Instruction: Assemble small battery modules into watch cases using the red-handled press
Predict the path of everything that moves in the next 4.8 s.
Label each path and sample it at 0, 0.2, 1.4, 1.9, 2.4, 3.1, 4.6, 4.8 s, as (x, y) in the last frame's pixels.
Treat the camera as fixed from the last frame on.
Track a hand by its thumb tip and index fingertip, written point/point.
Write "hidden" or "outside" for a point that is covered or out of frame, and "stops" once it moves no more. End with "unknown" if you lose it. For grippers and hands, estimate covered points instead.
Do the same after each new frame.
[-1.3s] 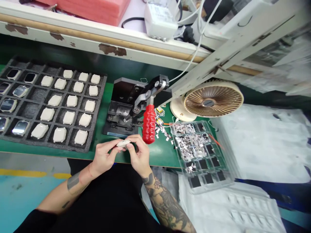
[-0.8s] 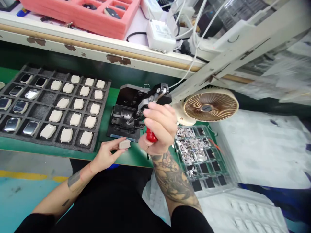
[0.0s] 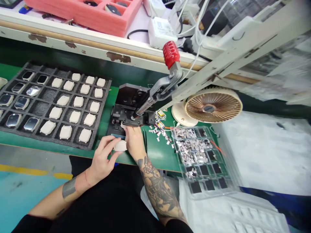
red press handle: (171, 55) (171, 55) hidden (151, 127) stops
black tweezers: (145, 141) (145, 141) (145, 141) (145, 141) (163, 151) (151, 152) (163, 138) (145, 145)
cream watch case: (121, 146) (133, 133) (124, 124) hidden hidden hidden hidden hidden
cream watch case: hidden (123, 132) (43, 94) (48, 95) stops
cream watch case: (31, 124) (31, 124) hidden hidden (94, 139) (130, 143) (134, 144) (133, 144)
left hand: (118, 150)/(121, 140) (121, 137)/(125, 128) (46, 97)/(48, 93) unknown
right hand: (126, 129)/(121, 124) (137, 139)/(134, 128) unknown

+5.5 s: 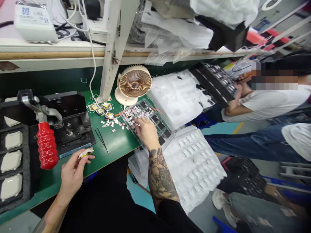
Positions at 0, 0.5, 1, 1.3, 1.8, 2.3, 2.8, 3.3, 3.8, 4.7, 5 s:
cream watch case: (86, 153) (85, 153) (87, 153) (83, 156) (84, 155) (83, 157) (78, 155) (85, 156) (92, 156) (82, 157) (81, 160)
cream watch back cover: hidden hidden hidden hidden hidden hidden hidden hidden (129, 148) (81, 154) (80, 159)
left hand: (86, 156)/(88, 150) (86, 156)/(85, 151) (89, 154)/(90, 149) (89, 156)/(90, 150) (89, 155)/(91, 151) (85, 155)/(88, 154) (83, 157)/(76, 148) unknown
right hand: (136, 124)/(132, 122) (141, 122)/(137, 123) (99, 144)/(97, 146) (87, 152)/(85, 152) (88, 149)/(86, 150) (87, 162)/(79, 157) (159, 155)/(163, 148) (195, 155)/(192, 152) (133, 153)/(134, 146) (88, 156)/(84, 149) (85, 157)/(82, 156)

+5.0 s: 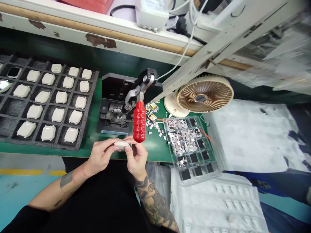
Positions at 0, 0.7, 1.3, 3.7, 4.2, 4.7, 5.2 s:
black tweezers: (136, 133) (136, 133) (136, 133) (139, 141) (153, 145) (145, 148) (138, 143)
cream watch case: (121, 145) (112, 139) (111, 148) hidden hidden hidden hidden
cream watch case: hidden outside outside hidden (124, 141) (122, 138) (120, 139)
cream watch back cover: (121, 144) (112, 139) (111, 147) hidden hidden hidden hidden
left hand: (118, 146)/(123, 141) (110, 141)/(113, 132) (111, 153)/(113, 142) unknown
right hand: (126, 145)/(123, 142) (164, 128)/(192, 35) (117, 124)/(111, 120) (138, 139)/(134, 133) (149, 144)/(148, 141) (134, 145)/(133, 143) (133, 143)/(130, 142)

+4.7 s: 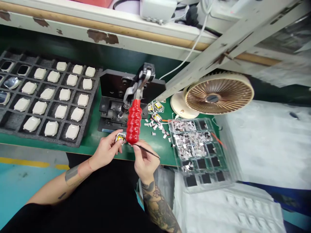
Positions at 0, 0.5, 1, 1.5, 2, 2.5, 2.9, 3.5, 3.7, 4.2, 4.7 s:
black tweezers: (145, 150) (139, 143) (163, 146) (166, 124) (140, 136) stops
cream watch case: (121, 137) (118, 138) (118, 135) (126, 140) (126, 140) (126, 142) (126, 143) (127, 143) (127, 144) (127, 144) (131, 149)
thin white adhesive liner ring: hidden hidden (134, 148) (158, 109) hidden hidden hidden hidden hidden hidden hidden
left hand: (122, 140)/(123, 131) (122, 140)/(123, 130) (118, 135)/(120, 128) (121, 138)/(120, 129) (121, 140)/(118, 136) (121, 142)/(119, 137) (121, 142)/(119, 137) (121, 143)/(119, 138) (121, 143)/(119, 138) (121, 143)/(120, 138) (126, 149)/(125, 148)
right hand: (134, 146)/(133, 143) (133, 143)/(131, 142) (162, 144)/(159, 143) (163, 120)/(159, 113) (169, 142)/(168, 135) (189, 145)/(185, 141) (189, 144)/(183, 140) (187, 153)/(183, 148) (191, 154)/(186, 145) (192, 156)/(189, 153) (186, 151)/(184, 152)

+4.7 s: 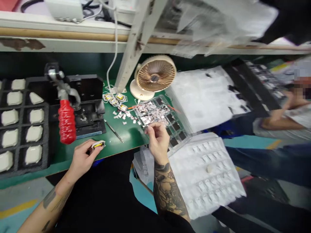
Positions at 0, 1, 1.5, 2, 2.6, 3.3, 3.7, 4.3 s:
red press handle: (67, 122) (67, 122) (67, 122) (67, 122) (67, 122) (67, 122) (97, 123) (85, 33)
cream watch case: (98, 145) (89, 145) (104, 146) (118, 147) (99, 147) (86, 145) (83, 146) (77, 154)
cream watch back cover: hidden hidden hidden (222, 189) (104, 147) (86, 144) (83, 145) (77, 153)
left hand: (101, 147)/(101, 146) (97, 146)/(95, 151) unknown
right hand: (147, 127)/(147, 128) (96, 151)/(85, 144) (184, 172)/(186, 164) (222, 188)/(215, 180) (107, 149)/(104, 143) (95, 142)/(91, 141) (76, 108)/(79, 91) (89, 127)/(83, 124)

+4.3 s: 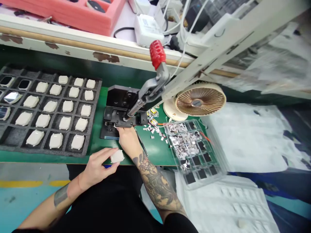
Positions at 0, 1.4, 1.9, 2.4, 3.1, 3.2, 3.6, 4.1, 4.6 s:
red press handle: (157, 55) hidden hidden (136, 130) stops
black tweezers: (142, 144) (142, 144) (142, 145) (142, 146) (153, 155) (152, 154) (148, 145) (150, 152) (156, 153)
cream watch case: (117, 156) (114, 127) hidden hidden hidden hidden hidden hidden hidden
cream watch case: (3, 113) (3, 113) (5, 112) (86, 140) (131, 146) (131, 147) (130, 151) (126, 148) (123, 144)
cream watch back cover: (117, 155) (114, 127) hidden hidden hidden hidden hidden hidden hidden
left hand: (116, 161)/(119, 150) (6, 137)/(8, 130) (10, 115)/(1, 116) (99, 148)/(103, 140) (130, 148)/(128, 142) (130, 148)/(129, 143) (131, 149)/(131, 143) (130, 149)/(130, 141) (128, 146)/(125, 137)

